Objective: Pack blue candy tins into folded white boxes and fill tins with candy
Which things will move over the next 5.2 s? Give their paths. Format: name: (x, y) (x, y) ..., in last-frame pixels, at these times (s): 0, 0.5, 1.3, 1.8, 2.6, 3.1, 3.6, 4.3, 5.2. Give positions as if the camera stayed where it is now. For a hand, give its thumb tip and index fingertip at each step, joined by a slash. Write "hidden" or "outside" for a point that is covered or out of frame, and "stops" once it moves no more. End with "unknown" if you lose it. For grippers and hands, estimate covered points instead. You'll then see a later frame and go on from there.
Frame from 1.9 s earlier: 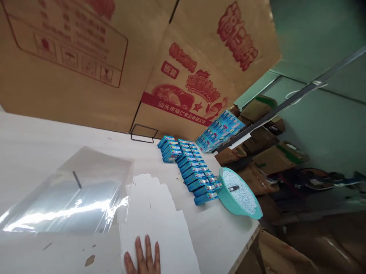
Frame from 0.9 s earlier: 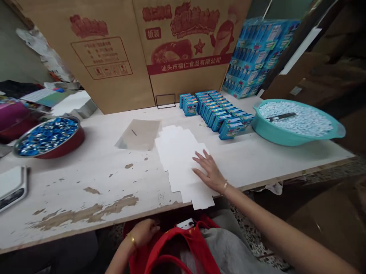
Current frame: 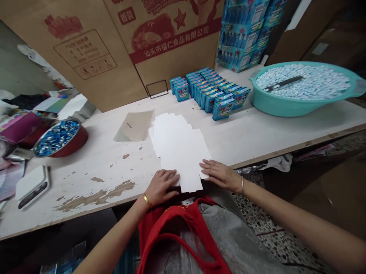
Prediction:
white and blue folding box: (184, 158) (183, 162) (184, 153) (184, 151) (182, 149) (180, 146) (180, 146) (188, 166) (192, 161)
left hand: (178, 192)/(180, 176) (169, 180)/(174, 179) (184, 173)/(184, 175) (192, 191)/(186, 182) (183, 180)/(170, 160) (187, 174)/(194, 156) (189, 174)/(192, 161) (176, 156)/(181, 151) (182, 155)/(186, 148)
right hand: (207, 179)/(199, 173) (207, 185)/(199, 177) (196, 175)/(190, 173) (201, 180)/(189, 172) (194, 175)/(188, 168) (194, 171)/(191, 173) (193, 166)/(205, 146) (204, 162)/(195, 158) (205, 147)/(199, 149)

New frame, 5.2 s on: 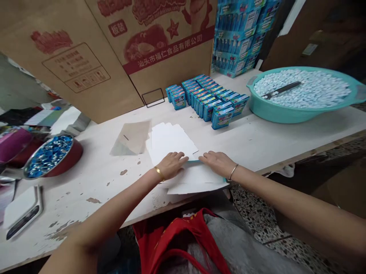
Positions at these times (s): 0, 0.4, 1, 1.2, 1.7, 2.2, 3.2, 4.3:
white and blue folding box: (196, 177) (195, 168) (194, 169) (194, 170) (193, 172) (190, 170) (191, 165) (183, 159)
left hand: (184, 172)/(188, 163) (187, 175)/(187, 174) (186, 183)/(188, 178) (189, 182)/(189, 179) (188, 185)/(190, 183) (192, 184)/(191, 180) (189, 188)/(189, 190) (188, 187)/(191, 186)
right hand: (208, 161)/(202, 162) (201, 161)/(197, 151) (208, 178)/(208, 179) (206, 181)/(209, 181) (204, 183)/(209, 182) (207, 177)/(199, 170) (210, 194)/(199, 189) (196, 185)/(192, 185)

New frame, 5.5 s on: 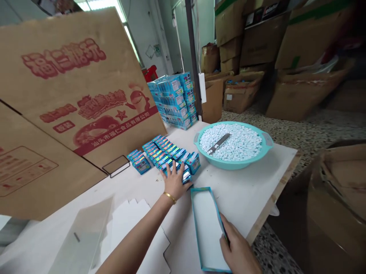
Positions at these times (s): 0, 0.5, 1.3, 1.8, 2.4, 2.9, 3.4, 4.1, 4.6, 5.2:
white and blue folding box: (209, 228) (205, 225) (196, 238) (193, 228) (188, 228) (172, 239) (173, 245) outside stops
bunch of blue candy tins: (183, 174) (184, 177) (192, 206) (170, 196) stops
bunch of blue candy tins: (166, 163) (166, 163) (166, 163) (168, 162) (160, 171) (170, 235) (180, 236) (172, 241) stops
clear plastic sleeve: (83, 240) (83, 240) (83, 240) (83, 240) (83, 240) (83, 240) (83, 240) (89, 242) (92, 238) (160, 264)
left hand: (193, 183)/(184, 164) (191, 186)/(184, 166) (192, 227)/(199, 195) (180, 172)/(169, 150) (163, 173)/(151, 156) (171, 266)/(162, 214) (186, 264)/(182, 218) (103, 231)/(101, 232) (85, 243)/(82, 256) outside
right hand: (224, 235)/(217, 214) (222, 232)/(217, 212) (209, 230)/(203, 207) (209, 233)/(201, 212) (204, 230)/(196, 212) (190, 222)/(184, 209) (193, 235)/(188, 219) (212, 256)/(210, 235) unknown

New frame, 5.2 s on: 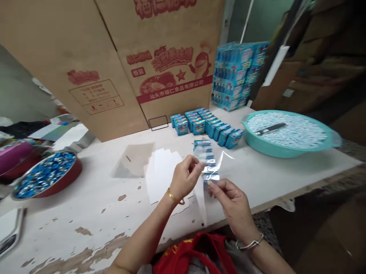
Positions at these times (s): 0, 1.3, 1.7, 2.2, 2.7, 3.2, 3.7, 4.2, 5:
white and blue folding box: (206, 177) hidden (208, 176) (193, 209) (166, 266) (167, 252) (172, 247) (171, 245) (169, 227)
bunch of blue candy tins: (203, 149) hidden (194, 150) (185, 178) (171, 223) (174, 217) (181, 216) (179, 213) (171, 195)
bunch of blue candy tins: (210, 170) hidden (195, 182) (180, 222) outside outside outside (163, 267) (160, 241)
clear plastic sleeve: (210, 171) (245, 171) (239, 160) (179, 176) (178, 179) (178, 178) (178, 177) (178, 176) (175, 169)
right hand: (212, 184)/(212, 193) (221, 171)/(225, 180) (227, 173)/(225, 176) (176, 200)/(171, 199) (177, 202)/(175, 205) (177, 196)/(176, 200) (179, 194)/(176, 197) (181, 188)/(177, 190) (187, 196)/(183, 194)

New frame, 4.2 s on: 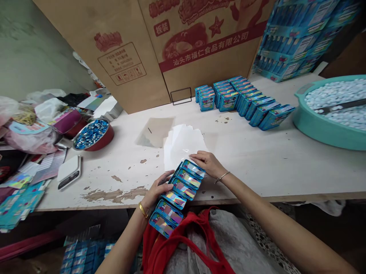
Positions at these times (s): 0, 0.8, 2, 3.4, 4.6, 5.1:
white and blue folding box: (177, 200) (177, 188) (174, 184) (174, 184) hidden (164, 164)
bunch of blue candy tins: (187, 179) (182, 164) (182, 163) (182, 163) hidden (162, 156)
bunch of blue candy tins: (168, 212) (168, 196) (171, 194) (171, 194) hidden (164, 170)
clear plastic sleeve: (190, 147) (190, 142) (187, 137) (188, 143) hidden (164, 154)
left hand: (173, 186)/(176, 172) (170, 170)/(175, 164) (174, 149)/(172, 153) (170, 155)/(168, 160) unknown
right hand: (192, 158)/(189, 161) (198, 168)/(194, 165) (197, 155)/(195, 159) (193, 161)/(196, 166) unknown

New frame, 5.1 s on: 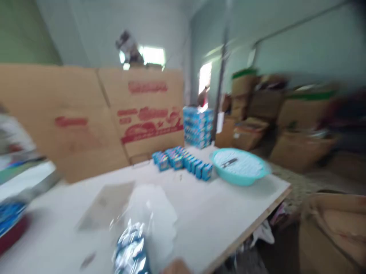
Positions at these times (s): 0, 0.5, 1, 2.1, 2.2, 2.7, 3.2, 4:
white and blue folding box: (132, 255) outside outside outside outside outside stops
bunch of blue candy tins: (130, 240) outside (121, 263) outside outside outside stops
bunch of blue candy tins: (133, 266) outside (160, 251) outside outside outside stops
clear plastic sleeve: (133, 236) outside (142, 256) outside outside outside stops
white flat box blank: (156, 222) (156, 222) (156, 222) (156, 222) (156, 222) (167, 234) (171, 234) (178, 248)
left hand: outside/(147, 270) outside (104, 267)/(103, 267) outside outside outside/(132, 266) (176, 269)/outside outside
right hand: outside/(167, 266) outside (173, 247)/(181, 259) outside outside (176, 262)/(169, 239) (193, 245)/(186, 234) (209, 272)/(201, 271)

